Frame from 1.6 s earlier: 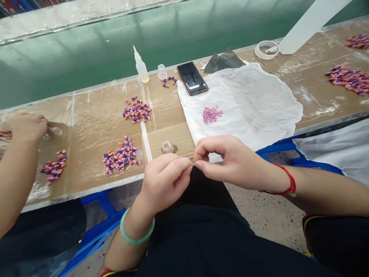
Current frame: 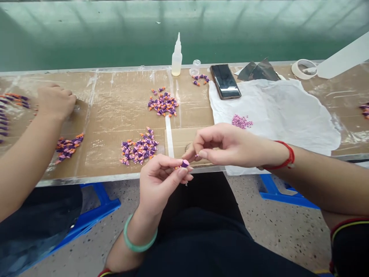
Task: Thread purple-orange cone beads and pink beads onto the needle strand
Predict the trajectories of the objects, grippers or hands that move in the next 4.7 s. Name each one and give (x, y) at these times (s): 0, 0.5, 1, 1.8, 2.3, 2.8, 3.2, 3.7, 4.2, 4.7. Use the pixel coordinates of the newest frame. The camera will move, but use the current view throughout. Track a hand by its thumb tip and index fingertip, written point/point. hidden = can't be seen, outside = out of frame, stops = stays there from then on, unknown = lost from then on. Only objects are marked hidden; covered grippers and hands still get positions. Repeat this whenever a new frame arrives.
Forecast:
purple-orange cone bead: (184, 164) (202, 173) (207, 176) (203, 167) hidden hidden hidden hidden hidden hidden
purple-orange cone bead: hidden hidden hidden hidden hidden hidden hidden (151, 115) (179, 137) (202, 174)
tiny pink bead: (197, 156) (207, 171) (210, 175) (207, 165) hidden hidden hidden hidden hidden hidden
left hand: (190, 168)/(183, 166) (206, 181)/(200, 177) (212, 183)/(206, 180) (212, 173)/(200, 167) (153, 147)/(154, 149) (157, 114)/(156, 111) (148, 113)/(151, 111) (151, 118)/(150, 118) (181, 140)/(178, 138) (200, 169)/(201, 173)
right hand: (198, 155)/(200, 158) (210, 170)/(214, 177) (217, 173)/(217, 183) (219, 153)/(214, 161) (236, 137)/(227, 145) (247, 136)/(236, 145) (256, 134)/(240, 143) (255, 133)/(241, 141) (254, 131)/(247, 135) (238, 131)/(237, 136)

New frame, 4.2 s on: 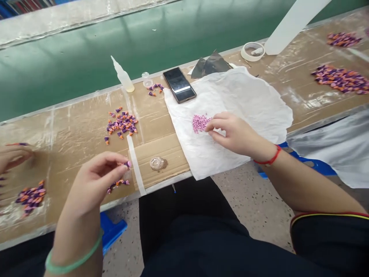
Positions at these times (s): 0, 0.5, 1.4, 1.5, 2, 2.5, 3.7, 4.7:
purple-orange cone bead: (128, 164) (155, 196) (186, 178) (186, 180) (184, 186) (183, 192) (152, 184) (136, 188)
left hand: (130, 166)/(127, 165) (152, 192)/(155, 195) (187, 172)/(187, 180) (185, 173)/(186, 182) (184, 178)/(187, 187) (187, 180)/(181, 193) (158, 185)/(156, 186) (138, 192)/(137, 188)
right hand: (210, 132)/(206, 136) (200, 133)/(201, 138) (191, 170)/(191, 175) (191, 172)/(190, 176) (191, 173)/(195, 183) (190, 189)/(191, 197) (167, 163)/(173, 169) (148, 173)/(154, 176)

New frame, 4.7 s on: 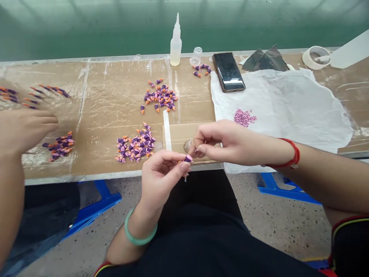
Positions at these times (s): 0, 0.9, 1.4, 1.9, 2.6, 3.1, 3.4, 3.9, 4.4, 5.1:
purple-orange cone bead: (187, 159) (202, 165) (205, 165) (206, 163) hidden hidden hidden hidden hidden hidden
purple-orange cone bead: hidden hidden hidden hidden hidden hidden (137, 102) (186, 151) (185, 164) (191, 177)
tiny pink bead: (197, 151) (206, 164) (208, 165) hidden hidden hidden hidden hidden hidden hidden
left hand: (194, 164)/(186, 160) (204, 171)/(201, 166) (205, 169)/(205, 167) (206, 167)/(203, 166) (141, 132)/(140, 129) (140, 109)/(142, 112) (141, 98)/(135, 97) (192, 154)/(182, 150) (188, 163)/(181, 163) (192, 169)/(188, 176)
right hand: (198, 149)/(203, 153) (212, 163)/(215, 169) (214, 161)/(216, 173) (214, 162)/(212, 172) (242, 131)/(236, 138) (258, 131)/(250, 137) (270, 127)/(265, 130) (238, 126)/(237, 131) (238, 125)/(236, 130) (242, 124)/(240, 128)

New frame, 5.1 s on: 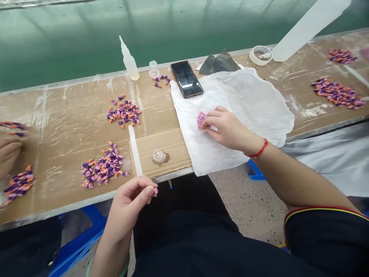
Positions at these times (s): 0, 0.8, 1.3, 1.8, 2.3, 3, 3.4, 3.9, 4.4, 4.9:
purple-orange cone bead: (155, 192) (161, 193) (176, 205) (169, 221) (165, 219) (165, 206) (163, 206) (168, 212) (168, 215) hidden
left hand: (153, 185)/(154, 191) (160, 187)/(162, 194) (178, 203)/(182, 173) (168, 216)/(175, 196) (163, 222)/(166, 201) (163, 196)/(166, 197) (161, 197)/(164, 205) (173, 203)/(168, 209) (178, 200)/(165, 207) (164, 197)/(171, 209)
right hand: (205, 127)/(204, 132) (201, 130)/(203, 135) (176, 174)/(179, 185) (177, 186)/(163, 202) (168, 200)/(165, 209) (161, 201)/(164, 201) (162, 196)/(163, 201) (173, 196)/(178, 206) (176, 200)/(175, 209) (173, 203)/(178, 203)

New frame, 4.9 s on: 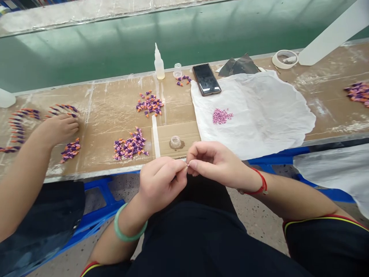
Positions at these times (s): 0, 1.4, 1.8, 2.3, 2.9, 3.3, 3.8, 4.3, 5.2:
purple-orange cone bead: hidden (165, 155) (162, 148) (170, 155) (174, 161) (174, 160) (174, 155) hidden hidden
tiny pink bead: (187, 165) hidden (171, 142) (176, 155) (178, 160) (178, 157) (177, 154) hidden hidden
left hand: (181, 164)/(186, 172) (168, 156)/(169, 156) (165, 150)/(161, 150) (173, 160)/(167, 156) (177, 165)/(173, 160) (176, 162)/(171, 160) (178, 159)/(175, 153) (139, 137)/(140, 134) (139, 108)/(137, 113)
right hand: (188, 167)/(192, 168) (180, 137)/(185, 135) (170, 142)/(175, 145) (176, 154)/(181, 160) (180, 159)/(186, 168) (179, 157)/(184, 168) (188, 140)/(188, 144) (208, 118)/(204, 127) (240, 114)/(236, 117)

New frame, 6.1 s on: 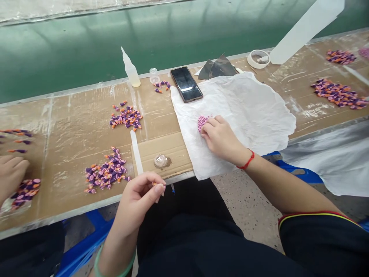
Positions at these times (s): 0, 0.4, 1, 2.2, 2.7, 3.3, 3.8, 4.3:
left hand: (163, 183)/(163, 189) (188, 170)/(188, 181) (187, 174)/(185, 181) (164, 190)/(167, 202) (163, 190)/(166, 202) (149, 190)/(148, 192) (153, 188)/(149, 187) (152, 188)/(149, 187)
right hand: (204, 132)/(201, 137) (198, 156)/(202, 163) (190, 168)/(194, 177) (175, 187)/(177, 194) (174, 188)/(174, 197) (170, 158)/(176, 163) (164, 157)/(169, 160) (165, 157)/(170, 162)

